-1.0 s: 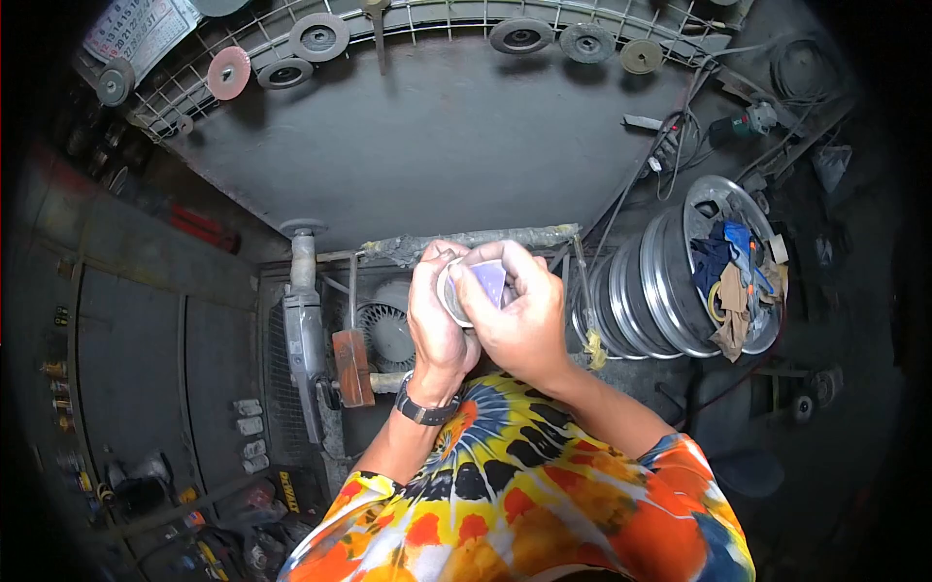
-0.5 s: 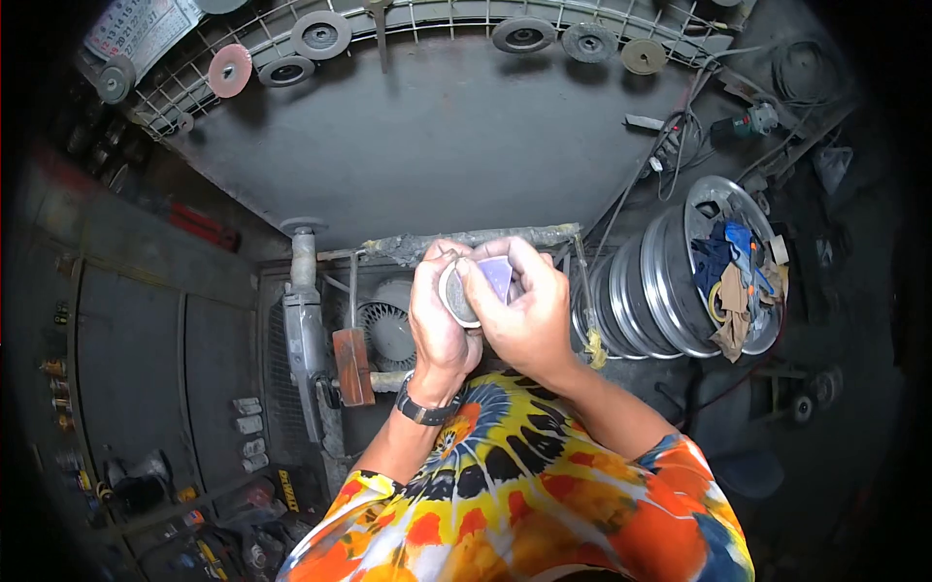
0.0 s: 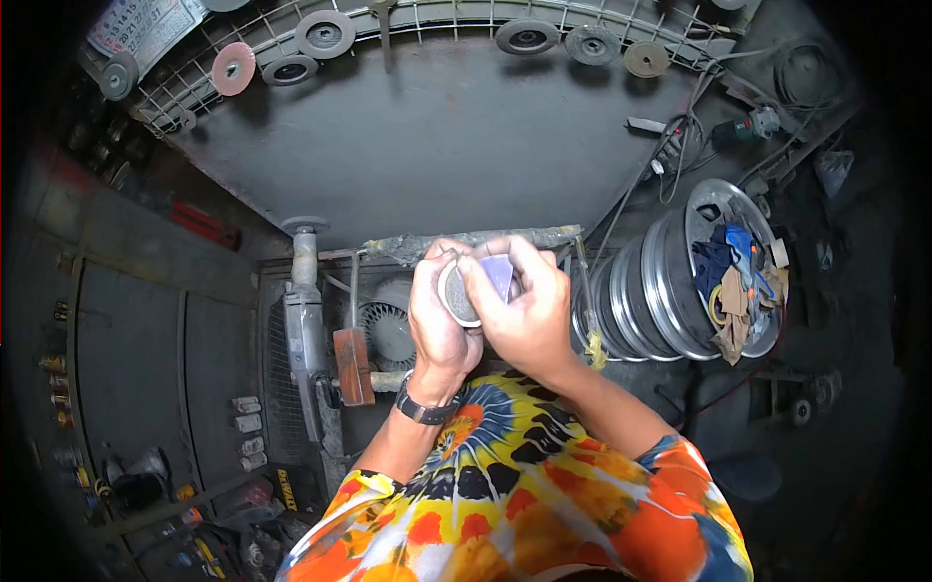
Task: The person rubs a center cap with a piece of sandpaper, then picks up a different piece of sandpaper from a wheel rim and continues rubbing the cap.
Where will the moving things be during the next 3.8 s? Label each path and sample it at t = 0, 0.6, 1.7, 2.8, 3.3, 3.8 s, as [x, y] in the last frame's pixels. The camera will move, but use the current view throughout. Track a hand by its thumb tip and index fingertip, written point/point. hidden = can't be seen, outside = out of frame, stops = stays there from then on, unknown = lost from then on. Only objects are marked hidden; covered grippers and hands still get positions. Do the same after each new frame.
round gray center cap: [462, 292] [462, 286] [461, 282] [459, 287] [457, 290] [447, 305]
purple sandpaper piece: [495, 275] [495, 304] [495, 308] [499, 273] [506, 272] [506, 293]
left hand: [434, 252]/[463, 255] [437, 247]/[466, 252] [431, 243]/[464, 246] [426, 247]/[458, 248] [423, 250]/[457, 254] [412, 267]/[445, 271]
right hand: [466, 270]/[480, 261] [467, 296]/[478, 286] [463, 295]/[477, 286] [468, 267]/[483, 264] [475, 266]/[490, 264] [471, 288]/[484, 285]

